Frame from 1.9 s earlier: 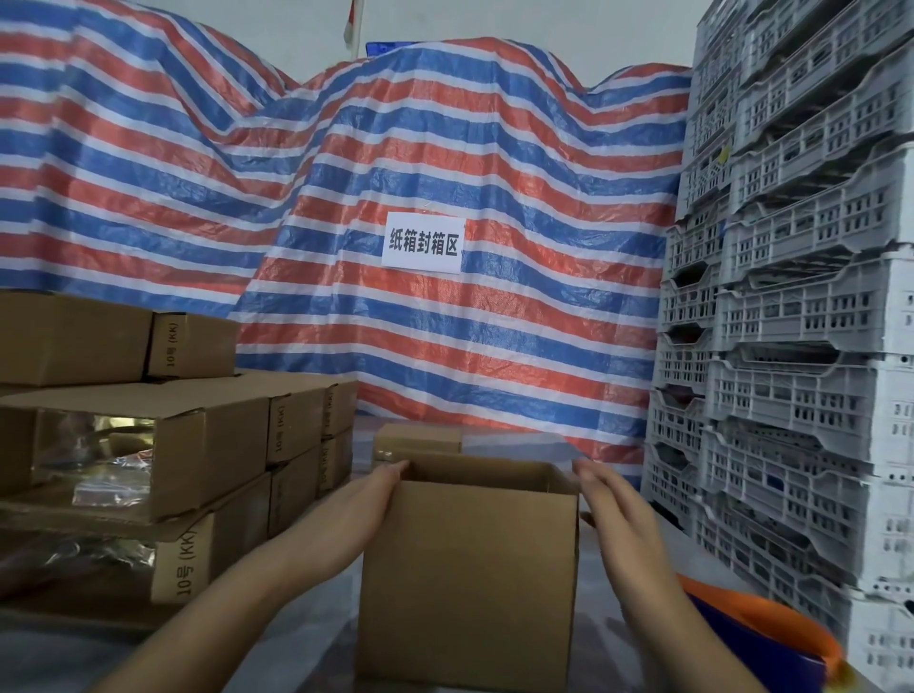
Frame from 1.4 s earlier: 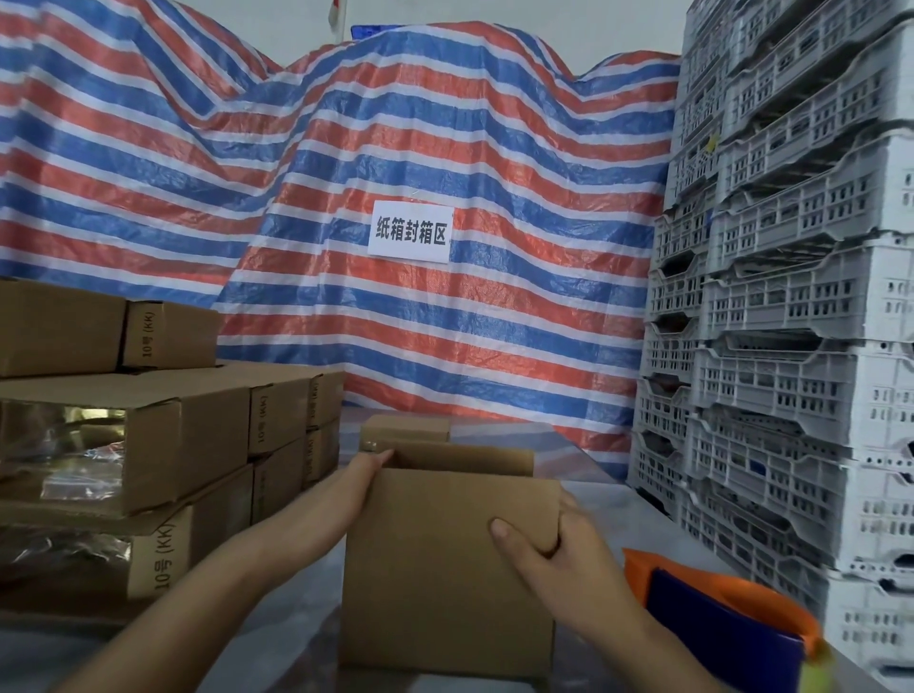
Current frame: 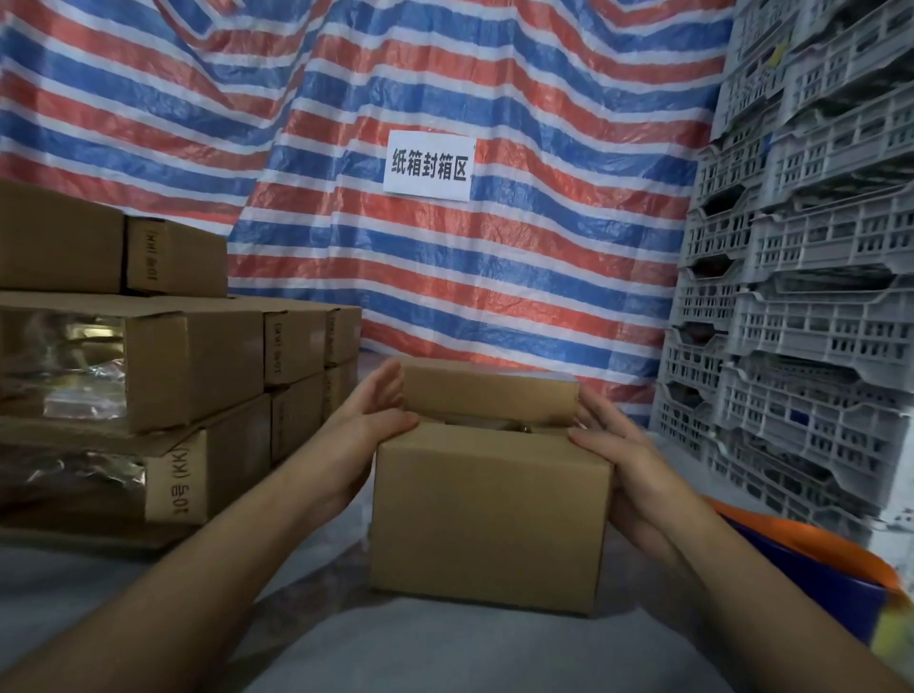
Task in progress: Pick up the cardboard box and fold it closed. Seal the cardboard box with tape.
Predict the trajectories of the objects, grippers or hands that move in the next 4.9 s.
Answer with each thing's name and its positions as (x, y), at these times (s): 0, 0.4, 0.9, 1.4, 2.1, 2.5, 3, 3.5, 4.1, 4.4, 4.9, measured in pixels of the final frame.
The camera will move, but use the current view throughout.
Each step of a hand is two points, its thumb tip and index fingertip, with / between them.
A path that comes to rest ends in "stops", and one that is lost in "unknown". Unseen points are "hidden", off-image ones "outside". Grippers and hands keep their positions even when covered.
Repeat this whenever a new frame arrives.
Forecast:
blue and orange tape dispenser: (814, 574) (814, 574) (814, 574) (814, 574) (738, 478) (578, 334) (540, 355) (536, 356) (567, 369) (549, 373) (516, 384)
left hand: (418, 417)/(418, 363) (411, 414)/(427, 414) (506, 402)/(500, 378) (554, 468)/(538, 421) (547, 420)/(532, 414) (494, 349)/(510, 382) (431, 312)/(450, 349) (441, 341)/(448, 351) (404, 371)/(419, 368) (371, 380)/(381, 383) (358, 423)/(368, 433)
right hand: (562, 438)/(564, 383) (571, 429)/(551, 420) (563, 426)/(548, 435) (627, 388)/(606, 396) (706, 454)/(754, 515) (566, 246)/(538, 322) (513, 285)/(519, 344) (500, 281)/(506, 336) (517, 307)/(530, 349) (481, 314)/(498, 352) (443, 336)/(474, 365)

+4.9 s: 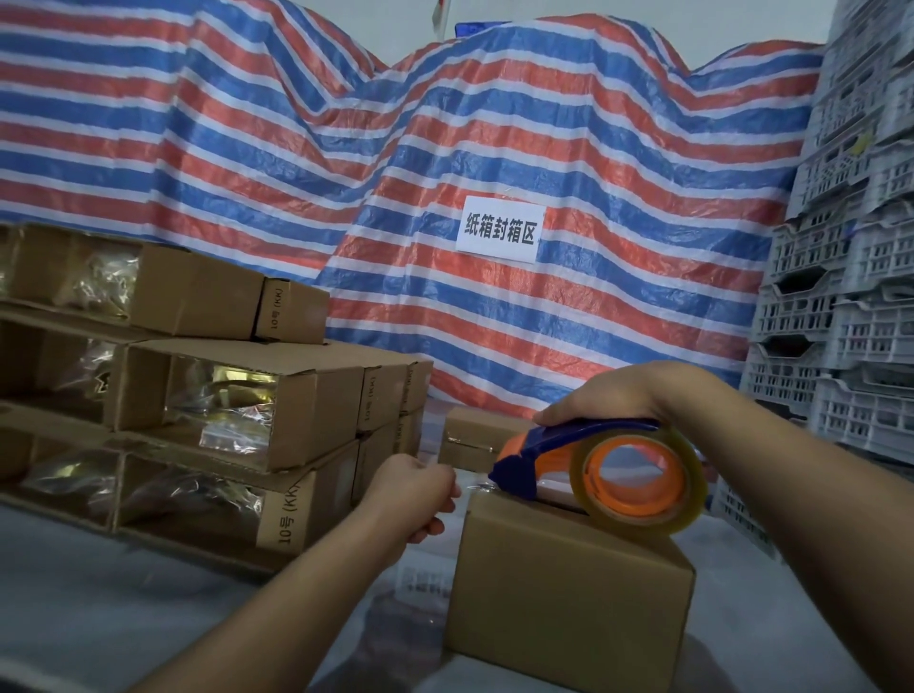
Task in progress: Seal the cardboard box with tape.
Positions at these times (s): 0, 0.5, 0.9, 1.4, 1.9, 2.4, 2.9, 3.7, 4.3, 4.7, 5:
blue and orange tape dispenser: (607, 472) (607, 475) (608, 472) (613, 471) (769, 520) (780, 547) (857, 578) outside (873, 636) outside outside
left hand: (446, 482)/(453, 492) (464, 516)/(462, 536) (478, 452)/(479, 476) (488, 467)/(484, 486) (490, 469)/(487, 491) (606, 465)/(587, 472) (653, 561)/(608, 490) (711, 602)/(685, 513) (713, 597)/(691, 516) (710, 595)/(686, 518) (711, 594)/(676, 549)
right hand: (531, 411)/(556, 440) (530, 414)/(545, 436) (531, 414)/(545, 438) (535, 415)/(564, 440) (665, 442)/(704, 487) (667, 451)/(695, 497) (736, 481)/(743, 524) (810, 497)/(834, 542) (772, 572)/(864, 605) (778, 558)/(815, 590) (642, 413)/(612, 412)

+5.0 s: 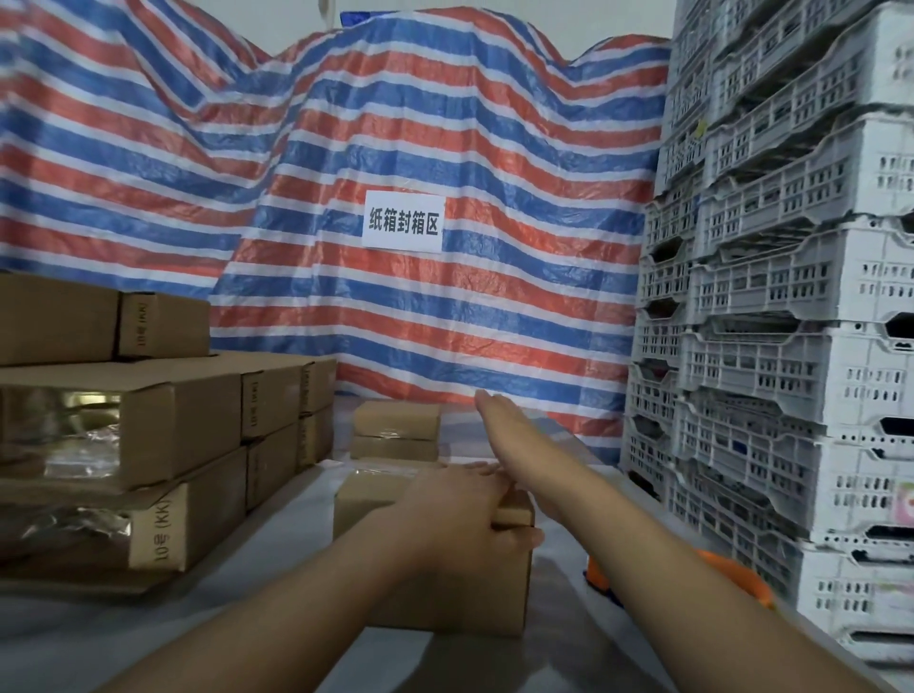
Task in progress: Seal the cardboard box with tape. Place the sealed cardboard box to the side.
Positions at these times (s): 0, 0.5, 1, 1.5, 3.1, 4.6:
brown cardboard box: (434, 550) (431, 550) (435, 549) (434, 547) (497, 463) (481, 429)
left hand: (542, 524)/(524, 494) (455, 475)/(439, 482) (425, 469)/(413, 429) (365, 457)/(354, 439) (453, 406)/(446, 422) (402, 330)/(382, 381)
right hand: (481, 381)/(466, 384) (451, 410)/(447, 436) (469, 449)/(468, 437) (523, 462)/(471, 502) (529, 442)/(525, 450) (469, 347)/(462, 376)

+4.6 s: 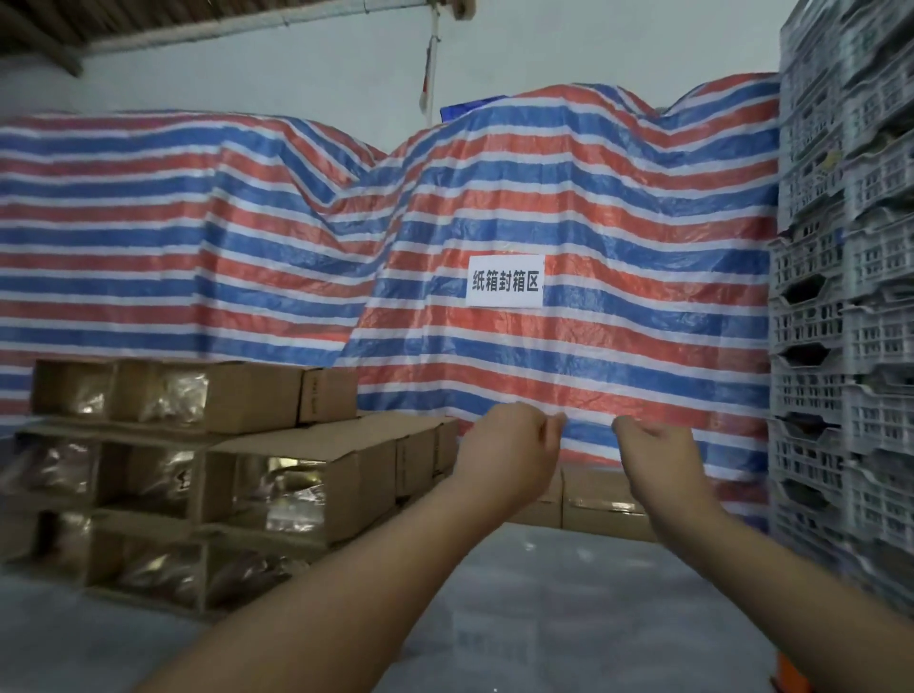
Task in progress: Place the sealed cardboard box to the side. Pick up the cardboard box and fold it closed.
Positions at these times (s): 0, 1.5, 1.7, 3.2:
brown cardboard box: (207, 396) (187, 394) (194, 380) (643, 648)
left hand: (560, 407)/(543, 455) (130, 359)/(138, 352) (139, 336)/(147, 333) (549, 516)/(540, 530)
right hand: (621, 420)/(622, 452) (214, 366)/(214, 369) (234, 346)/(225, 357) (690, 546)/(687, 562)

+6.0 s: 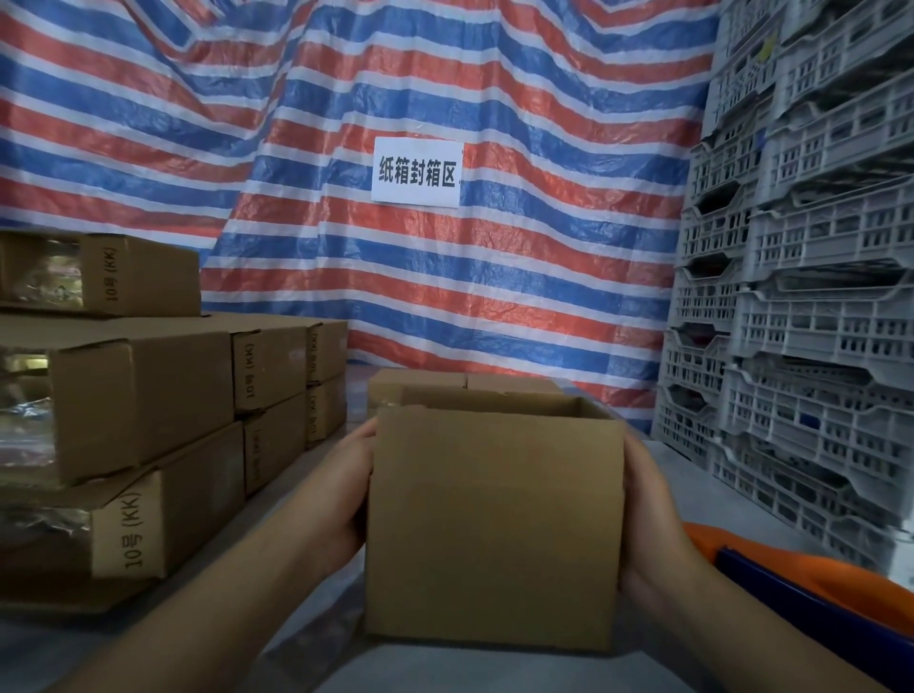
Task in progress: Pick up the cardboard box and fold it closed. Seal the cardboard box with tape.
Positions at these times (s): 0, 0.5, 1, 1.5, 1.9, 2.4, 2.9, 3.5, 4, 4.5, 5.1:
blue and orange tape dispenser: (814, 600) (814, 600) (814, 600) (814, 600) (814, 600) (814, 600) (814, 600) (814, 600) (814, 600) (814, 600) (815, 632)
brown cardboard box: (496, 522) (496, 522) (495, 523) (495, 522) (494, 525) (494, 528) (494, 528) (492, 541) stops
left hand: (411, 437)/(437, 445) (425, 413)/(444, 423) (427, 428)/(445, 427) (374, 365)/(448, 415) (410, 404)/(435, 426) (414, 438)/(422, 441) (414, 438)/(389, 361) (412, 437)/(417, 415) (566, 427)/(535, 379) (570, 519)/(543, 437) (574, 521)/(542, 437)
right hand: (609, 417)/(545, 446) (600, 417)/(560, 413) (607, 406)/(568, 420) (612, 417)/(546, 421) (586, 407)/(549, 407) (573, 448)/(538, 451) (569, 446)/(583, 411) (573, 446)/(561, 417) (572, 443)/(559, 434) (568, 447)/(562, 433) (705, 533)/(800, 578)

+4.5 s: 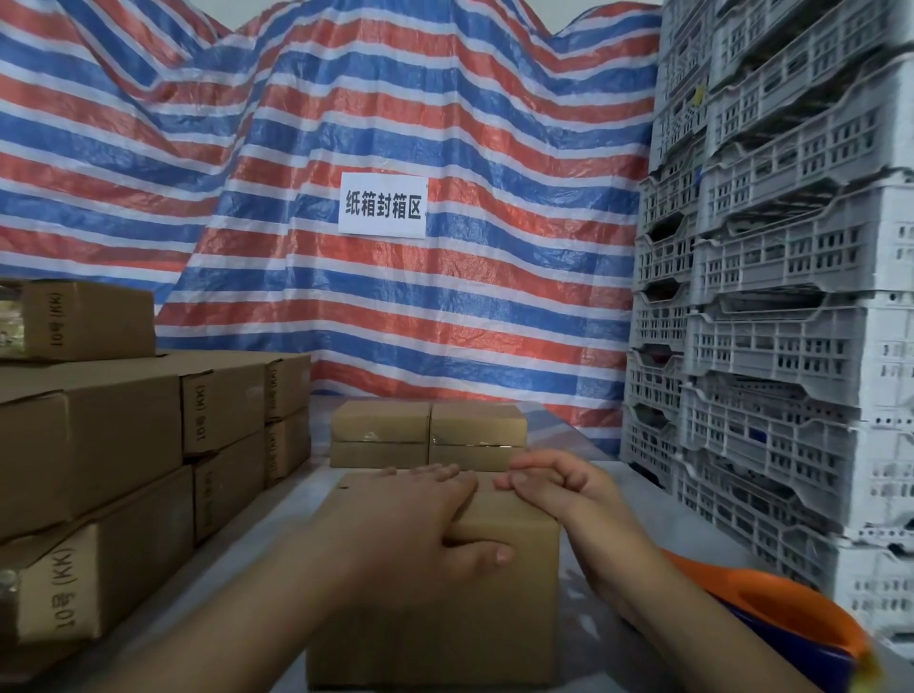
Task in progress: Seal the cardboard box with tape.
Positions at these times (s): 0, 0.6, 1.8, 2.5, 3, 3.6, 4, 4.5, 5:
blue and orange tape dispenser: (771, 622) (729, 641) (492, 404) (473, 409) (461, 419) (472, 430) (447, 442) stops
brown cardboard box: (436, 579) (436, 582) (439, 577) (439, 577) (439, 577) (439, 577) (439, 577) (439, 577) (399, 598)
left hand: (508, 549)/(488, 467) (510, 551)/(486, 467) (391, 403)/(420, 427) (396, 378)/(411, 397) (361, 434)/(372, 416) (303, 454)/(309, 465) (310, 507)/(307, 508) (325, 531)/(325, 541) (346, 449)/(369, 459)
right hand: (510, 477)/(506, 462) (640, 554)/(728, 592) (466, 325)/(466, 384) (447, 333)/(456, 387) (409, 338)/(432, 388) (393, 371)/(431, 405) (362, 401)/(406, 418) stops

